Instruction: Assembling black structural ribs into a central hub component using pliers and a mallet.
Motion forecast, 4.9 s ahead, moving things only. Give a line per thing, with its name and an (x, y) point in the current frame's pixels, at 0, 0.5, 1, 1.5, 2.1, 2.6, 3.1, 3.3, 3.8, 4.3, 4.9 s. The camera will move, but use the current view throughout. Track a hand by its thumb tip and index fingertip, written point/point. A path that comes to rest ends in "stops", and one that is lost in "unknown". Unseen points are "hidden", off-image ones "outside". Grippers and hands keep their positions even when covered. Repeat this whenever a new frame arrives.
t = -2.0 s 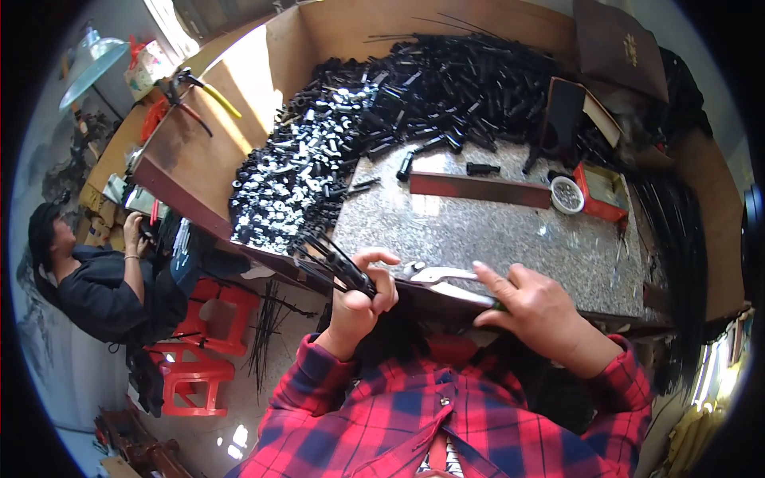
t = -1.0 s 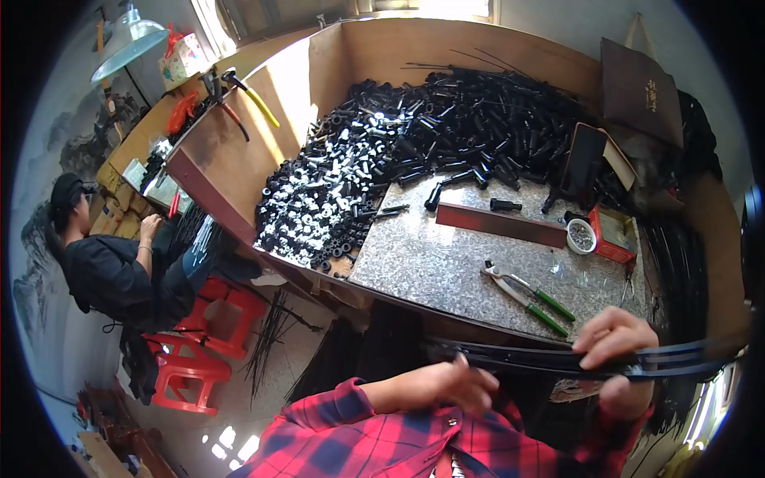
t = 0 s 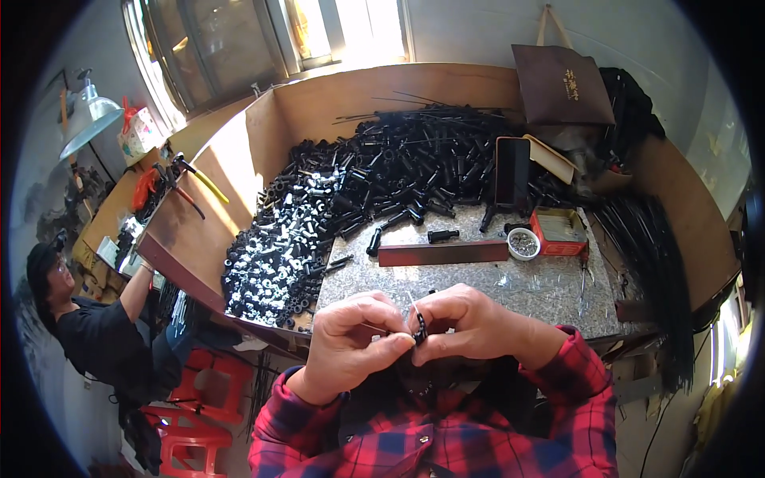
wired bundle of black ribs: (421, 356) (419, 345) (434, 334) (439, 325) (419, 332) (421, 328) (416, 328) (414, 327) (416, 329) (417, 334) (421, 337)
black plastic hub: hidden hidden hidden (291, 283) (384, 260) (391, 265) (396, 270) (395, 273) (403, 272) stops
left hand: (409, 343)/(406, 328) (413, 318)/(418, 305) (296, 303)/(290, 298) (297, 290)/(292, 280) (372, 265)/(381, 244) (386, 280)/(392, 247) (395, 285)/(399, 257) (390, 283)/(396, 262) (388, 286)/(395, 266) (386, 290)/(395, 259) (392, 289)/(400, 246)
right hand: (417, 361)/(419, 343) (421, 330)/(425, 321) (445, 288)/(450, 286) (443, 279)/(446, 280) (411, 297)/(414, 296) (414, 290)/(406, 281) (406, 291)/(404, 288) (407, 292)/(402, 290) (405, 295)/(394, 289) (402, 296)/(395, 309) (400, 304)/(390, 310)

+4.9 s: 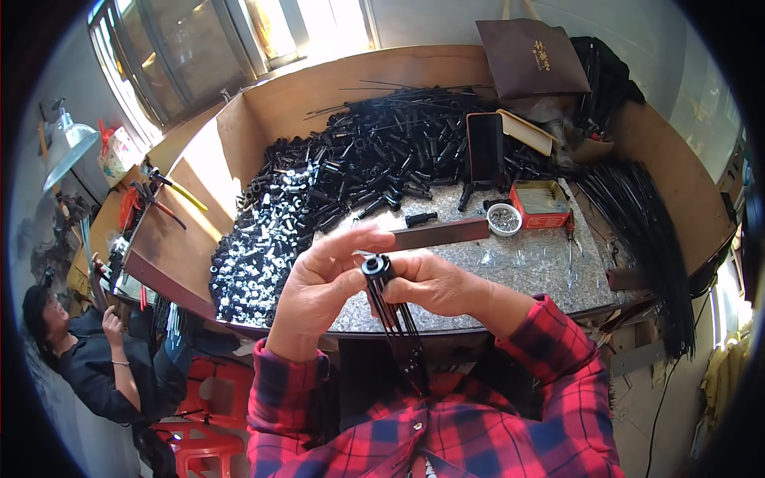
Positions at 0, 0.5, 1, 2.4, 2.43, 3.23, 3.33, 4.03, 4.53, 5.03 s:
green-handled pliers: (464, 291) (464, 291) (464, 291) (454, 289) (453, 286) (446, 298) (446, 301) (463, 383) (464, 382) (469, 373)
wired bundle of black ribs: (399, 323) (374, 316) (365, 328) (346, 328) (346, 328) (373, 344) (373, 342) (384, 369) (381, 366) (383, 360)
black plastic hub: (374, 264) (344, 262) (337, 291) (335, 321) (333, 320) (367, 340) (368, 338) (378, 364) (376, 359) (379, 353)
left hand: (363, 276)/(367, 232) (346, 280)/(341, 252) (348, 301)/(341, 278) (351, 312)/(348, 313) (350, 312)/(347, 313) (409, 348)/(365, 316) (410, 343)/(369, 315) (401, 400)/(402, 360) (405, 393)/(398, 358) (410, 388)/(406, 354)
right hand: (375, 291)/(367, 299) (361, 300)/(365, 288) (352, 319)/(361, 306) (466, 307)/(478, 295) (464, 303)/(477, 293) (444, 291)/(451, 285) (442, 297)/(451, 290) (466, 412)/(460, 397) (465, 399)/(470, 397) (470, 390)/(472, 385)

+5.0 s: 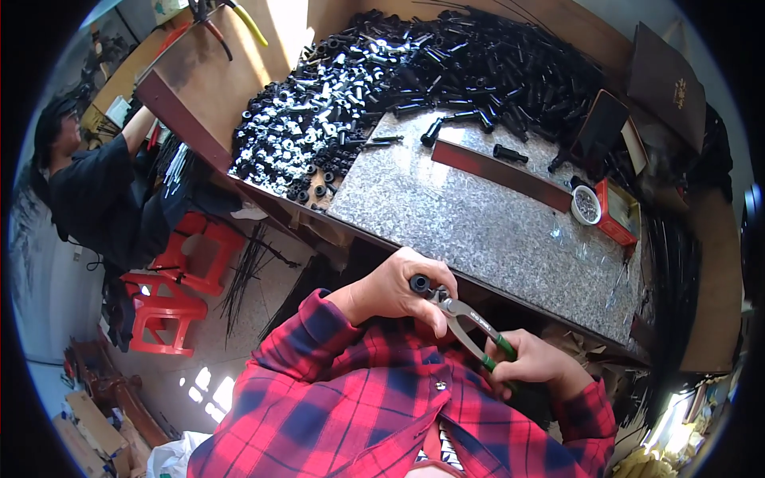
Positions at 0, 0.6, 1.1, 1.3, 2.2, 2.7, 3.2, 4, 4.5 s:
green-handled pliers: (484, 339) (473, 316) (498, 298) (571, 223) (575, 183) (506, 291) (507, 304) (475, 268) (466, 301)
wired bundle of black ribs: (421, 293) (420, 288) (414, 287) (412, 291) (411, 297) (431, 295) (430, 298) (403, 283) (393, 269)
black plastic hub: (420, 283) (418, 280) (414, 278) (411, 284) (410, 290) (429, 288) (429, 291) (401, 275) (391, 261)
left hand: (439, 339)/(448, 297) (442, 336)/(448, 272) (447, 325)/(446, 261) (442, 330)/(440, 258) (444, 334)/(439, 263) (466, 330)/(453, 249) (462, 340)/(454, 251) (438, 328)/(430, 236) (432, 314)/(426, 233)
right hand: (489, 364)/(489, 357) (486, 335)/(483, 312) (512, 304)/(521, 297) (579, 239)/(584, 230) (588, 203)/(595, 199) (462, 293)/(467, 288) (442, 298)/(450, 293) (440, 307)/(460, 287) (490, 311)/(481, 269)

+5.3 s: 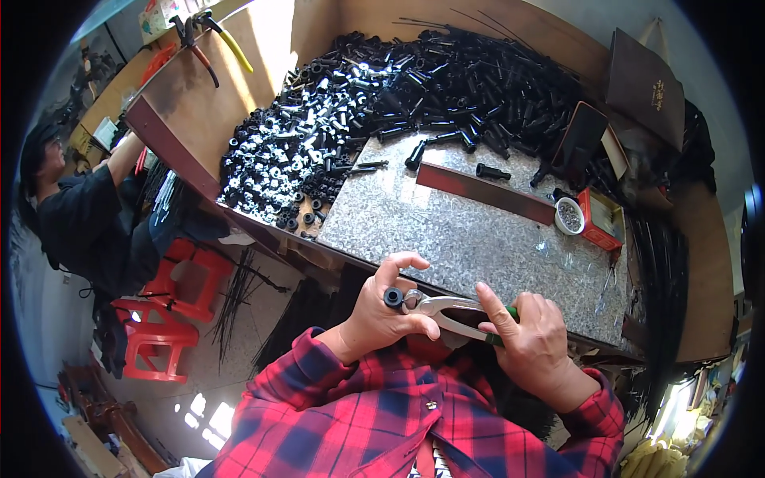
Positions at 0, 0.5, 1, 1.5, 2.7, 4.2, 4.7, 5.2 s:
green-handled pliers: (471, 318) (482, 320) (468, 327) (499, 294) (519, 266) stops
wired bundle of black ribs: (394, 305) (393, 302) (396, 309) (280, 258) hidden hidden hidden hidden
black plastic hub: (393, 298) (391, 295) (394, 303) (205, 224) hidden hidden hidden hidden
loose bunch of black ribs: hidden hidden hidden hidden (665, 285) (676, 286) (711, 263) (660, 150)
left hand: (442, 342)/(422, 261) (439, 338)/(422, 266) (439, 330)/(431, 286) (165, 252)/(213, 205) (300, 261)/(294, 244) (355, 289)/(351, 268) (361, 296)/(362, 278) (480, 283)/(493, 264)
right hand: (492, 327)/(484, 286) (498, 338)/(483, 290) (499, 341)/(477, 305) (499, 319)/(501, 268) (645, 312)/(656, 308) (672, 298)/(676, 307) (709, 279)/(707, 298) (676, 181)/(669, 193)

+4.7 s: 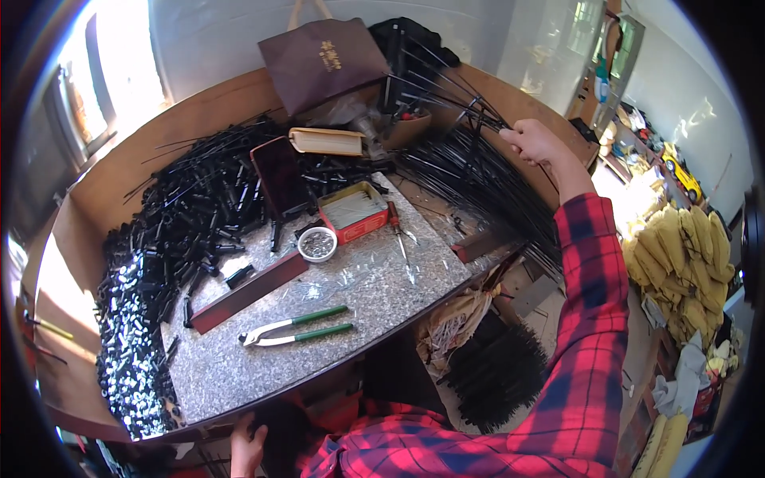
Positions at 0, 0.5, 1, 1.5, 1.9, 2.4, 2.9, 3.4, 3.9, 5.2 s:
loose bunch of black ribs: (493, 122) (307, 129) (179, 283) (174, 354) (171, 369) (186, 295) (183, 312) (172, 318) (173, 311) (158, 340)
left hand: (262, 428)/(252, 416) (252, 391)/(250, 370) (194, 305)/(215, 287) (167, 351)/(186, 347) (173, 375)/(195, 370) (198, 306)/(212, 274) (193, 311)/(209, 302) (167, 316)/(184, 307) (174, 312)/(189, 300) (166, 329)/(157, 317)
right hand: (503, 135)/(518, 148) (332, 138)/(342, 153) (191, 283)/(209, 285) (228, 134)/(242, 152) (230, 141)/(240, 152) (189, 270)/(203, 273) (181, 172)/(193, 191) (235, 124)/(242, 143) (212, 291)/(219, 290) (257, 394)/(244, 368)

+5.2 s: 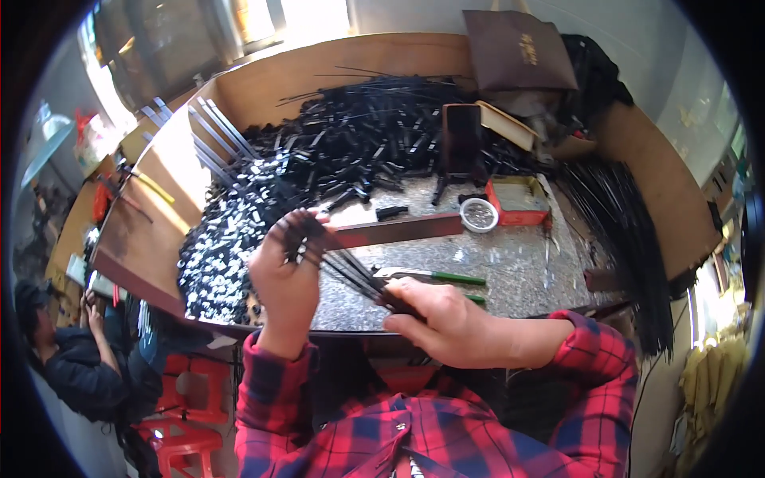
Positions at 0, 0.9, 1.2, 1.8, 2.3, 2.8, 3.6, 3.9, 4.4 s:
loose bunch of black ribs: (299, 235) (291, 258) (298, 258) (292, 269) (288, 273) (284, 277) (292, 273) stops
single black rib: hidden hidden hidden hidden hidden hidden hidden (626, 218) (640, 153)
left hand: (313, 229)/(308, 213) (310, 242)/(306, 228) (320, 245)/(317, 230) (317, 256)/(312, 242) unknown
right hand: (388, 326)/(385, 296) (534, 251)/(537, 244) (601, 246)/(602, 245) (589, 252)/(592, 249) (620, 257)/(621, 257) (596, 250)/(601, 249) (630, 256)/(628, 257) (623, 238)/(628, 239) (641, 162)/(646, 167)

